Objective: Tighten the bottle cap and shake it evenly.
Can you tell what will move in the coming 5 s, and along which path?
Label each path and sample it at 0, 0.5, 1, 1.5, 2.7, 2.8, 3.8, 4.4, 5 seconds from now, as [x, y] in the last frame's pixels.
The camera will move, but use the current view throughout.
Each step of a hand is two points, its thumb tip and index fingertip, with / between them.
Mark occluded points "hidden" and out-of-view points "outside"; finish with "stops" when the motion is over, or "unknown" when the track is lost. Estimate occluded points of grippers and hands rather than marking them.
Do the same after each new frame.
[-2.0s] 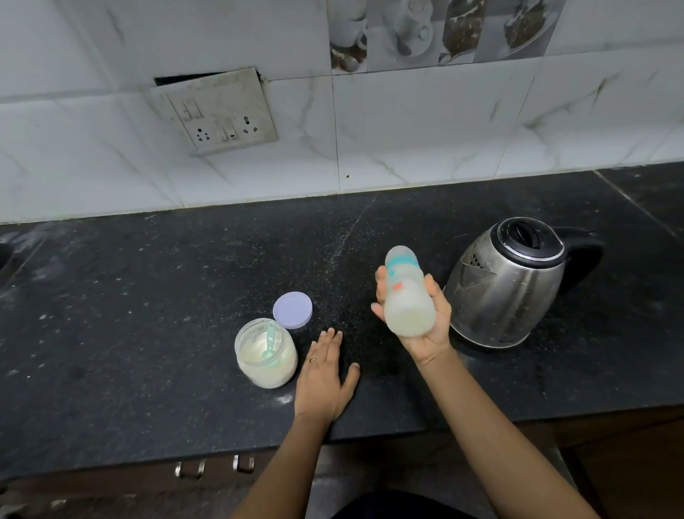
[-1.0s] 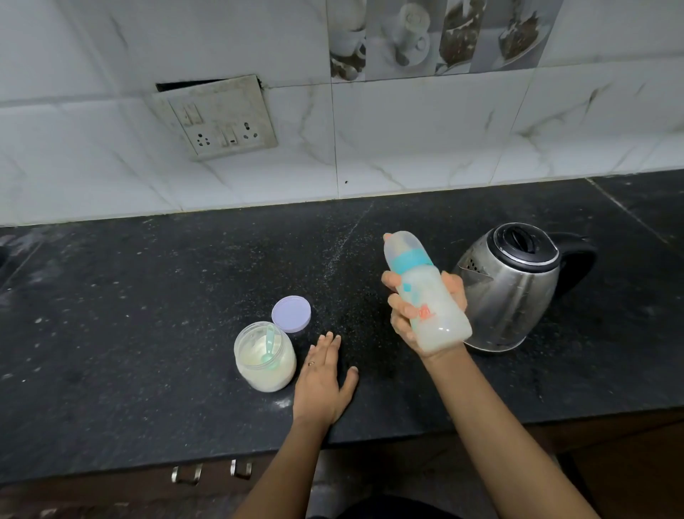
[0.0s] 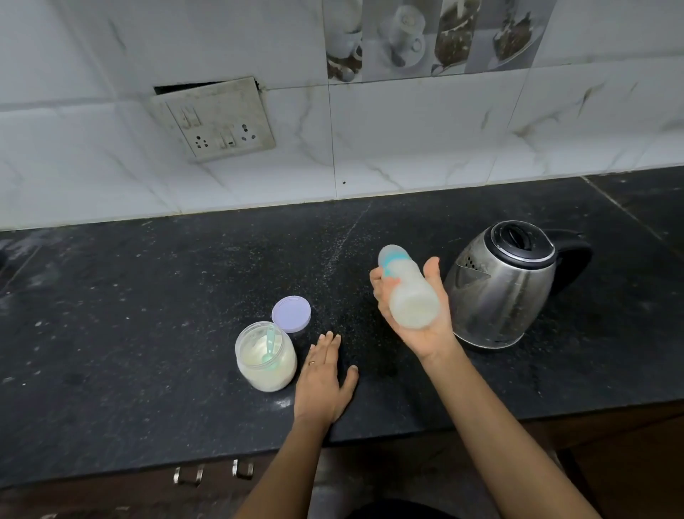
baby bottle with teal collar: [406, 288] [403, 295] [407, 305] [397, 307] [402, 293] [390, 308] [396, 282] [377, 304] [383, 307]
right hand: [424, 259]/[379, 261] [413, 272]/[387, 271] [407, 287]/[376, 278] [392, 271]/[367, 278] [411, 259]/[388, 269] [397, 269]/[376, 282] [408, 252]/[405, 252] [388, 265]/[383, 262] [390, 262]/[391, 242]

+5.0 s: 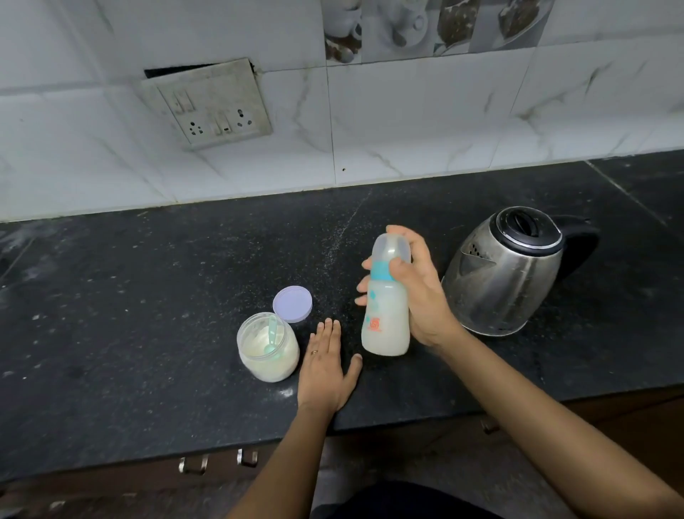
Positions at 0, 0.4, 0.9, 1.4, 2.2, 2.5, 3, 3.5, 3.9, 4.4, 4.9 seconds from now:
baby bottle with teal collar: [387, 296] [404, 267] [372, 284] [366, 300] [371, 292] [371, 292] [383, 279] [384, 279] [379, 282] [385, 262] [396, 265]
right hand: [395, 251]/[394, 230] [416, 235]/[421, 223] [374, 245]/[384, 228] [364, 260]/[369, 234] [362, 243]/[352, 235] [357, 249]/[346, 231] [387, 247]/[360, 256] [392, 241]/[370, 261] [379, 243]/[355, 253] [396, 229]/[369, 231] [408, 236]/[376, 230]

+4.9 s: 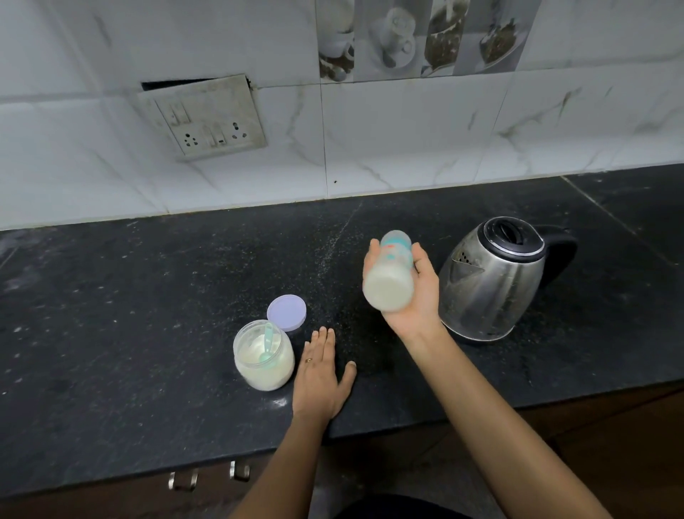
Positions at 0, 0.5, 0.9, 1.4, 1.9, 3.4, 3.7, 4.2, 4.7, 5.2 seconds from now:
baby bottle with teal collar: [391, 272] [386, 279] [389, 285] [390, 281] [387, 289] [399, 295] [406, 285] [387, 282] [388, 293] [394, 275]
right hand: [403, 244]/[371, 238] [387, 241]/[362, 238] [394, 240]/[359, 254] [403, 238]/[377, 250] [397, 265]/[368, 261] [388, 261]/[363, 256] [398, 248]/[374, 241] [391, 251]/[382, 262] [395, 268]/[374, 276] [402, 261]/[388, 263]

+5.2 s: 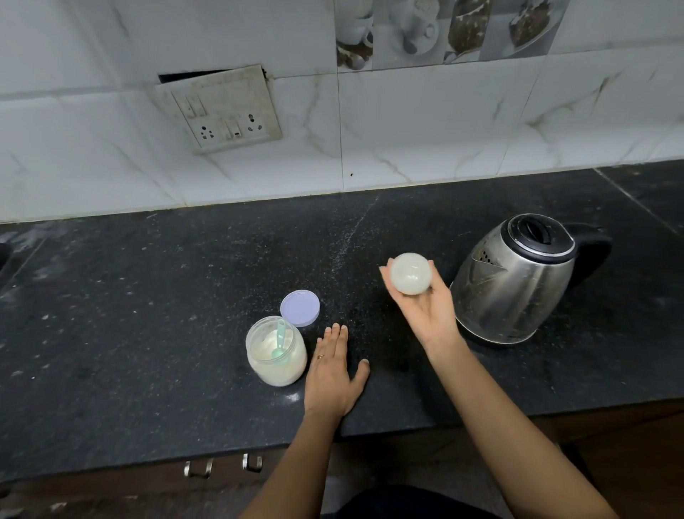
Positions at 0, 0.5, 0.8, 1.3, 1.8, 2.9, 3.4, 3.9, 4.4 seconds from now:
baby bottle with teal collar: [410, 274] [401, 304] [412, 299] [413, 290] [421, 279] [396, 280] [392, 282] [402, 269] [406, 289]
right hand: [419, 260]/[404, 261] [405, 285]/[399, 274] [410, 278]/[388, 270] [418, 260]/[403, 268] [425, 254]/[408, 248] [407, 265]/[393, 256] [403, 252]/[386, 258] [407, 251]/[402, 251] [407, 267]/[374, 254]

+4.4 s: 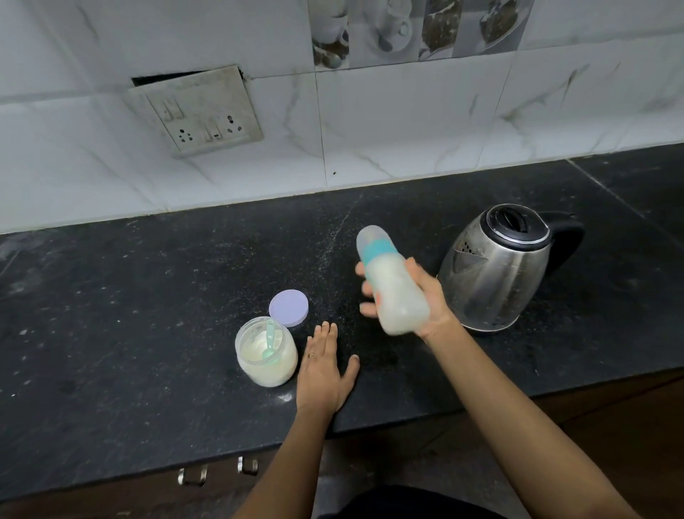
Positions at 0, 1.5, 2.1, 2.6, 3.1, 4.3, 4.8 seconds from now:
baby bottle with teal collar: [391, 281] [380, 285] [394, 265] [380, 292] [404, 293] [407, 292] [396, 276]
right hand: [391, 259]/[359, 249] [380, 253]/[351, 257] [394, 233]/[380, 249] [375, 258]/[351, 264] [397, 266]/[368, 276] [399, 257]/[367, 265] [399, 254]/[371, 249]

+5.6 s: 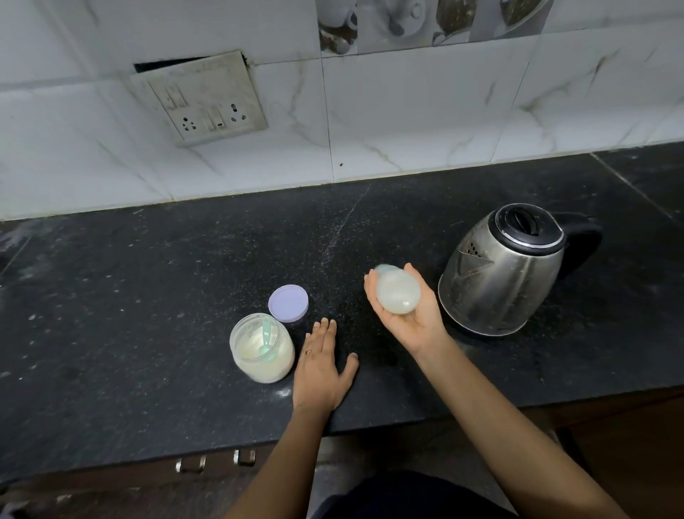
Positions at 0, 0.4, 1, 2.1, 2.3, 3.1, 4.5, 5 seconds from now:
baby bottle with teal collar: [395, 288] [403, 295] [402, 286] [416, 286] [394, 277] [398, 262] [397, 275] [396, 272]
right hand: [400, 263]/[372, 270] [395, 266]/[370, 267] [405, 263]/[376, 264] [425, 263]/[385, 262] [416, 265]/[390, 265] [408, 255]/[388, 247] [403, 253]/[373, 253] [410, 256]/[384, 251]

